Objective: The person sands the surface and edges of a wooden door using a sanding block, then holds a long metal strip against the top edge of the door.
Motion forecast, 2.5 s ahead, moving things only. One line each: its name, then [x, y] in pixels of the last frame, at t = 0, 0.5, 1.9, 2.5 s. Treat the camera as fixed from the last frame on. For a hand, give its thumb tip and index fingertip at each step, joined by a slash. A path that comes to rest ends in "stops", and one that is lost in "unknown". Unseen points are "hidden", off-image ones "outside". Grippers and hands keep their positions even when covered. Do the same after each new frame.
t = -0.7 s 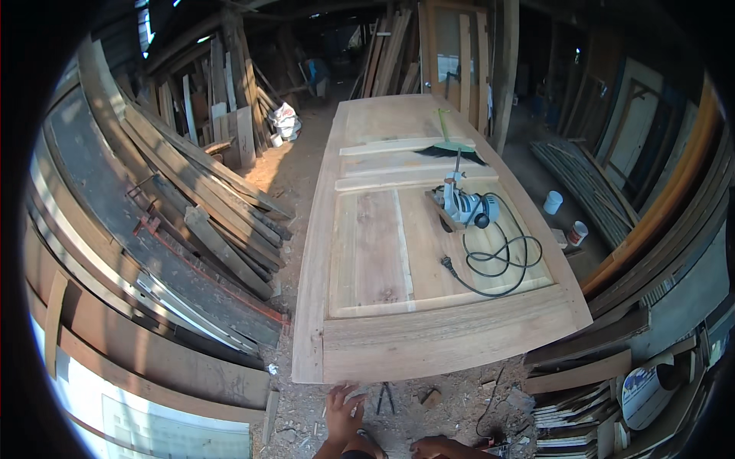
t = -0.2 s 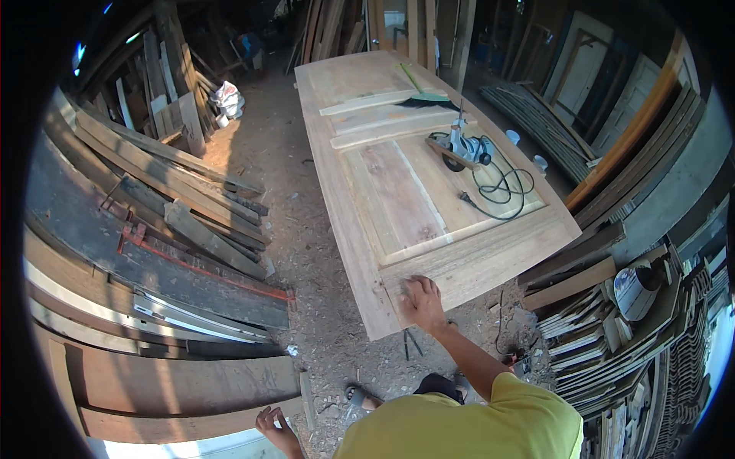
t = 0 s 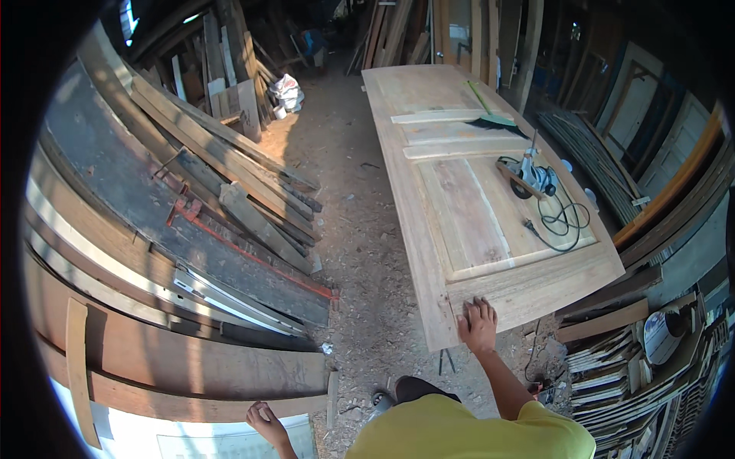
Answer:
left hand: [268, 407]/[266, 406] [317, 308]/[312, 306] [314, 104]/[312, 105] [313, 82]/[312, 82]
right hand: [460, 317]/[468, 303] [422, 259]/[424, 257] [319, 103]/[316, 103] [321, 71]/[316, 75]

